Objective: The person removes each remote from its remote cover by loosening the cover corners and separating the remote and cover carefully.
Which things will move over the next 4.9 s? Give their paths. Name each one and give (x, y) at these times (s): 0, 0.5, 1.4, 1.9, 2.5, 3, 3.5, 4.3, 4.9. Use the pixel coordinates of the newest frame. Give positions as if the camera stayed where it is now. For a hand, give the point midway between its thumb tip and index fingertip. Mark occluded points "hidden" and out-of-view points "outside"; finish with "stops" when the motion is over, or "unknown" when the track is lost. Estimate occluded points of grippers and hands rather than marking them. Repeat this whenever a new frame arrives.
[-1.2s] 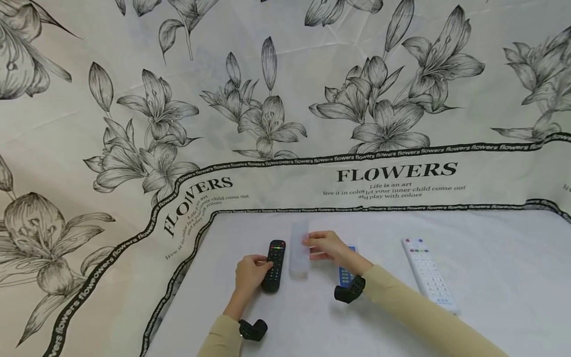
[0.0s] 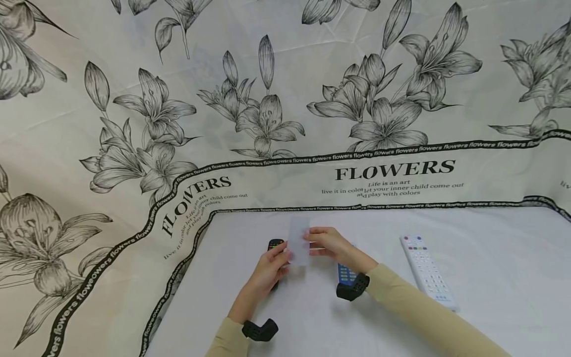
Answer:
translucent silicone remote cover: (299, 243) (297, 242) (297, 252) (297, 264) stops
left hand: (298, 246) (297, 248) (295, 256) (276, 257) (275, 262) (271, 260) (287, 247) (339, 253) (345, 257)
right hand: (313, 234) (311, 233) (312, 246) (310, 258) (312, 256) (311, 255) (323, 240) (365, 243) (369, 253)

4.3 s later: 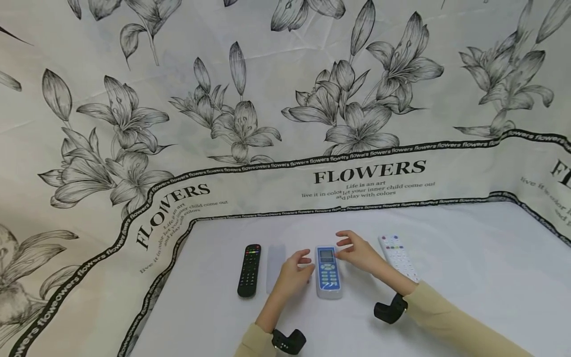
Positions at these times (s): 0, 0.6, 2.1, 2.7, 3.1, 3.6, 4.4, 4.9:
blue and white remote control: (328, 272) (328, 271) (328, 263) (327, 255) (325, 249) (322, 248) (324, 252) (325, 262)
translucent silicone remote cover: (328, 272) (328, 271) (328, 264) (327, 256) (325, 249) (322, 248) (324, 252) (325, 262)
left hand: (320, 256) (325, 260) (325, 260) (327, 255) (325, 248) (323, 245) (324, 245) (324, 253)
right hand: (344, 244) (349, 254) (346, 260) (345, 252) (342, 248) (341, 244) (342, 243) (342, 250)

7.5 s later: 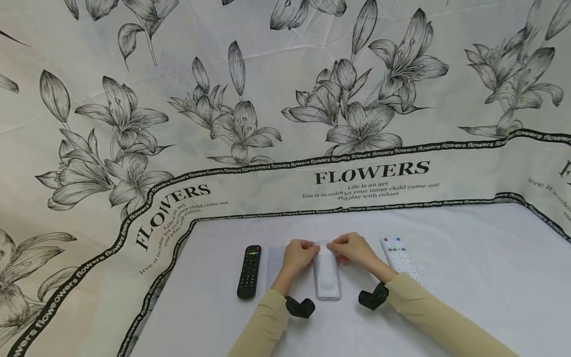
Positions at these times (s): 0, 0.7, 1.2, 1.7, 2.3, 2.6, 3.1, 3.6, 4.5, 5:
blue and white remote control: (327, 272) (326, 271) (324, 261) stops
translucent silicone remote cover: (327, 271) (326, 269) (324, 260) (324, 261) (324, 263) stops
left hand: (325, 245) (323, 241) (321, 232) (320, 236) (321, 239) (321, 240) (320, 242) (318, 248) (322, 252) (322, 254)
right hand: (339, 246) (339, 240) (339, 231) (338, 236) (340, 239) (340, 240) (341, 243) (345, 247) (343, 252) (344, 253)

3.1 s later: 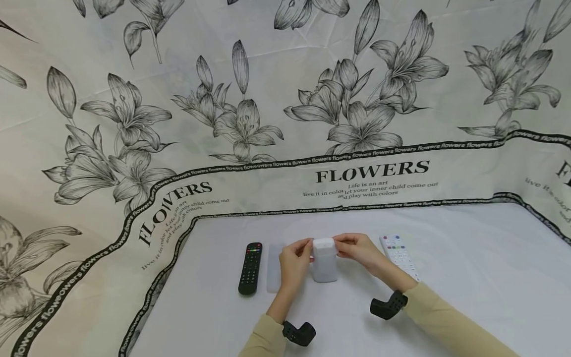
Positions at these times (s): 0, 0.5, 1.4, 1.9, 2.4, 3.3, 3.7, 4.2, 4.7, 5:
translucent silicone remote cover: (324, 261) (324, 259) (324, 261) (325, 263) (325, 265) (325, 266) (325, 268) (326, 270) stops
left hand: (320, 240) (319, 245) (322, 249) (323, 251) (322, 255) (323, 258) (323, 259) (324, 263) stops
right hand: (341, 241) (345, 244) (343, 249) (344, 250) (343, 253) (343, 255) (344, 257) (345, 262) stops

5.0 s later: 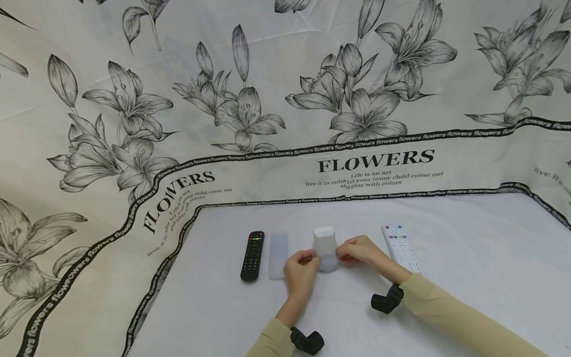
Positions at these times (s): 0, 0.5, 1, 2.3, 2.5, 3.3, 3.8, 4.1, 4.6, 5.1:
translucent silicone remote cover: (327, 262) (327, 264) (327, 264) (328, 266) (328, 266) (325, 260) (323, 242) (323, 239) (327, 239) (330, 234)
left hand: (325, 255) (323, 257) (324, 258) (324, 259) (323, 260) (321, 255) (319, 242) (317, 238) (322, 238) (333, 248)
right hand: (345, 255) (344, 256) (347, 256) (346, 260) (347, 261) (344, 253) (344, 242) (344, 238) (346, 241) (349, 236)

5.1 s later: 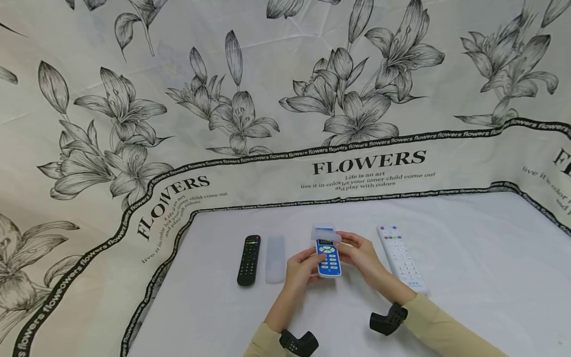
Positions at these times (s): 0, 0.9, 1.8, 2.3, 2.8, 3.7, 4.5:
left hand: (329, 250) (332, 251) (334, 258) (335, 260) (335, 261) stops
right hand: (344, 237) (349, 226) (343, 227) (342, 228) (341, 227) (334, 224) (324, 227)

